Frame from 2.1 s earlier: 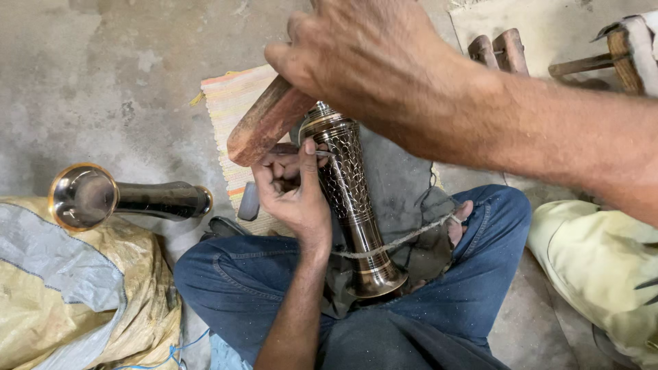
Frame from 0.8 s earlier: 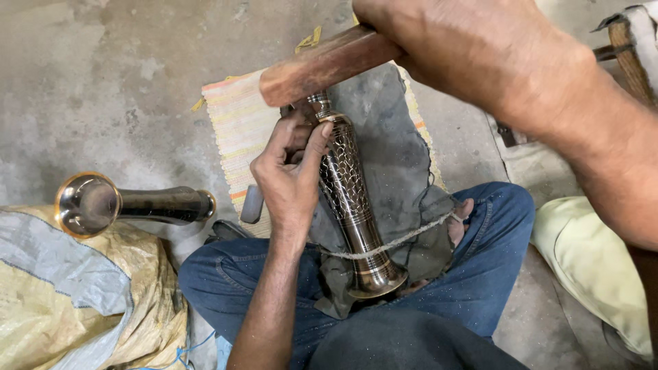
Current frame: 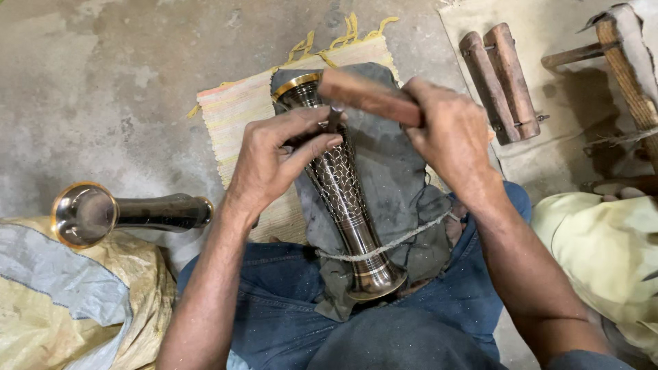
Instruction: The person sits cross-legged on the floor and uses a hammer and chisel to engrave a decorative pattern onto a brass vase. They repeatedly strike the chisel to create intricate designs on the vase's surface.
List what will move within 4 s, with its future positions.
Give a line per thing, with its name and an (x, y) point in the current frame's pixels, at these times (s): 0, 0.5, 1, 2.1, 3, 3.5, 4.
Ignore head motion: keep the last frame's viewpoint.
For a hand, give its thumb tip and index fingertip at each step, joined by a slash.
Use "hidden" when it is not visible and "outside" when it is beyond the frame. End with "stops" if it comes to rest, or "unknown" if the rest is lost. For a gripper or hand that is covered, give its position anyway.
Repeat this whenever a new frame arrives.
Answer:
wooden mallet stick: (406, 111) (441, 141) (465, 166) (439, 148) (438, 86) (362, 53) (299, 41)
small metal chisel: (332, 123) (352, 147) (360, 174) (353, 155) (324, 123) (293, 128) (271, 135)
left hand: (334, 141)/(333, 110) (352, 162)/(365, 134) (320, 175)/(358, 161) (347, 165)/(363, 148) (323, 141)/(319, 110) (301, 132)/(289, 108) (283, 136)/(267, 126)
right hand: (415, 111)/(412, 99) (437, 117)/(450, 121) (443, 125)/(465, 130) (424, 124)/(441, 129) (422, 98)/(440, 91) (367, 67)/(361, 43) (297, 27)/(299, 11)

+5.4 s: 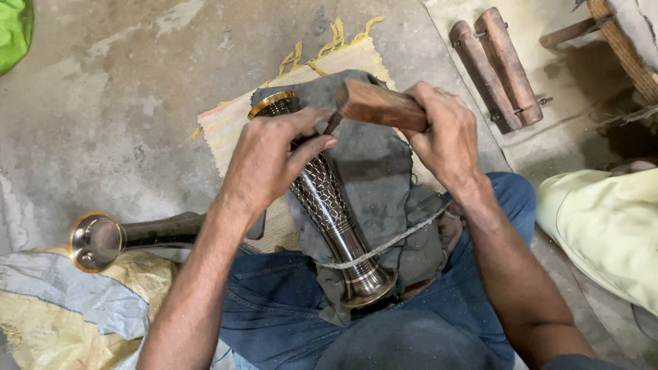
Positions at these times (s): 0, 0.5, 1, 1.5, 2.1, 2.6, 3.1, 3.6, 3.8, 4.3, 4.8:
wooden mallet stick: (406, 111) (430, 151) (423, 147) (409, 134) (387, 109) (348, 73) (261, 83) (197, 106) (231, 109) (327, 111) (359, 110)
small metal chisel: (329, 127) (345, 152) (336, 132) (334, 137) (311, 128) (292, 122) (264, 148) (258, 161) (239, 177) (301, 154) (296, 152)
left hand: (334, 144)/(332, 110) (337, 166)/(350, 145) (332, 149)/(337, 118) (329, 151)/(339, 128) (315, 142)/(309, 112) (297, 141)/(283, 113) (277, 149)/(253, 136) (274, 159)/(260, 169) (252, 176)/(241, 179) (302, 176)/(295, 148) (302, 165)/(292, 138)
right hand: (398, 118)/(408, 100) (417, 147)/(426, 141) (406, 143)/(421, 139) (407, 125)/(415, 127) (399, 114)/(405, 95) (364, 93)/(372, 67) (302, 69)/(291, 58) (254, 84)/(238, 73) (287, 94)/(272, 77) (367, 106)/(367, 84) (402, 101)/(397, 89)

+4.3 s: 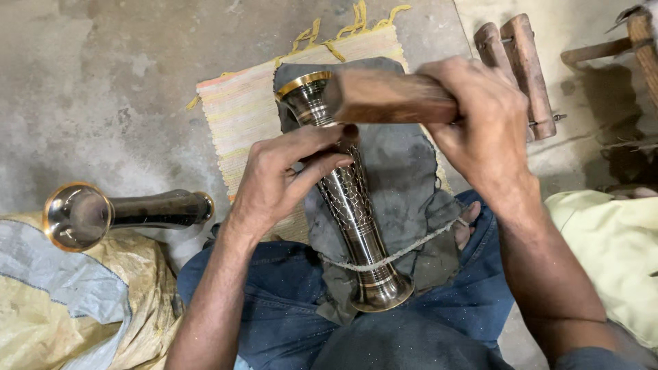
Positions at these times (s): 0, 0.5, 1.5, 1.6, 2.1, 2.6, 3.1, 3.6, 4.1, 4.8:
wooden mallet stick: (432, 100) (443, 101) (354, 69) (373, 77) (455, 106) (459, 153) (477, 231) (504, 287) stops
small metal chisel: (345, 141) (339, 138) (299, 139) (313, 136) (358, 139) (369, 164) (262, 213) (278, 230) (282, 236) (309, 231)
engraved black and brass vase: (345, 194) (345, 194) (345, 194) (345, 194) (345, 194) (345, 194) (345, 194) (345, 194) (345, 181) (343, 187)
left hand: (343, 164)/(340, 133) (343, 152)/(337, 122) (321, 150)/(305, 137) (328, 151)/(311, 129) (352, 160)/(355, 126) (356, 177)/(372, 146) (271, 214)/(262, 203) (283, 233)/(276, 217) (288, 239)/(282, 225) (315, 234)/(309, 216)
right hand: (420, 100)/(428, 76) (452, 100)/(453, 86) (351, 76)/(349, 45) (378, 84)/(369, 48) (442, 107)/(456, 95) (440, 128)/(457, 128) (454, 235)/(464, 209) (438, 293)/(456, 254) (408, 273)/(407, 255) (404, 271)/(405, 256)

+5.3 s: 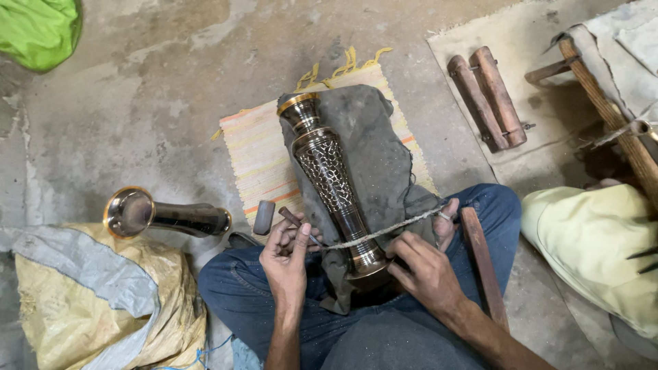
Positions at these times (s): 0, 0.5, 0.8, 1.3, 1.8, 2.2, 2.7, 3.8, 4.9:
wooden mallet stick: (485, 267) (485, 267) (485, 267) (485, 227) (418, 112) (418, 126) (389, 93) (361, 97) (363, 114)
small metal chisel: (302, 227) (305, 217) (302, 168) (339, 120) (353, 128) (349, 131) (320, 128) (291, 184) (290, 204)
left hand: (306, 227)/(302, 214) (311, 216)/(307, 202) (311, 171)/(303, 156) (341, 138)/(337, 115) (352, 141)/(353, 120) (349, 140)/(348, 119) (329, 136)/(317, 116) (304, 167)/(296, 166) (319, 178)/(305, 171)
right hand: (388, 267)/(391, 250) (388, 273)/(376, 255) (392, 276)/(382, 249) (473, 231)/(496, 231) (404, 139)/(417, 114) (413, 139)/(423, 125) (395, 109)/(390, 85) (350, 106)/(339, 86) (356, 114)/(350, 105)

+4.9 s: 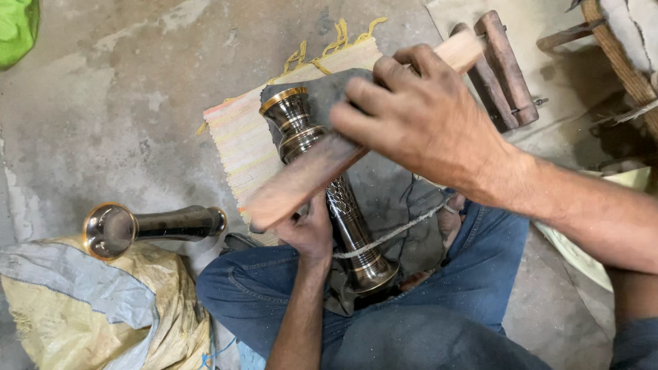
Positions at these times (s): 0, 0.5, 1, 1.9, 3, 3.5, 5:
wooden mallet stick: (365, 134) (321, 83) (338, 89) (428, 51) (417, 68) (430, 55) (430, 51)
small metal chisel: (288, 214) (274, 208) (288, 132) (345, 92) (333, 94) (321, 89) (328, 102)
engraved black and brass vase: (331, 192) (352, 190) (350, 196) (348, 183) stops
left hand: (317, 183)/(301, 177) (283, 207)/(275, 198) (302, 135)/(293, 121) (350, 104)/(352, 78) (339, 105)/(340, 85) (332, 101)/(337, 80) (329, 119)/(339, 101)
right hand: (356, 121)/(349, 114) (309, 124)/(319, 65) (323, 122)/(325, 82) (407, 82)/(417, 56) (407, 90)/(404, 68) (408, 87)/(418, 61) (412, 87)/(410, 62)

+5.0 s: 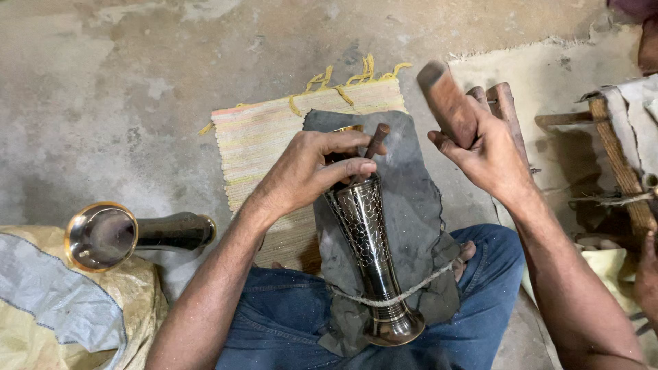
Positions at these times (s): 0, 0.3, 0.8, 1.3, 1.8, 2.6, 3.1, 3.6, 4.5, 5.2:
wooden mallet stick: (463, 121) (457, 124) (443, 118) (411, 104) (437, 105) (402, 105) (381, 134) (432, 145) (435, 140) (424, 124)
small metal chisel: (370, 152) (356, 146) (358, 149) (338, 146) (356, 145) (328, 139) (369, 145) (384, 154) (382, 154) (371, 145)
engraved black and brass vase: (367, 234) (367, 234) (367, 234) (367, 234) (367, 234) (367, 234) (381, 243) (383, 249) stops
left hand: (372, 171)/(379, 152) (359, 163)/(366, 143) (361, 165)/(364, 145) (348, 160)/(345, 143) (359, 166)/(360, 141) (337, 157)/(336, 138) (381, 157)/(374, 134) (392, 167)/(391, 142) (389, 169)/(387, 144) (380, 159)/(373, 134)
right hand: (438, 149)/(440, 125) (431, 139)/(447, 120) (430, 135)/(437, 118) (409, 123)/(400, 89) (433, 134)/(434, 115) (381, 131)/(391, 90) (371, 157)/(367, 126) (421, 164)/(430, 135) (422, 158)/(425, 128) (414, 146)/(410, 110)

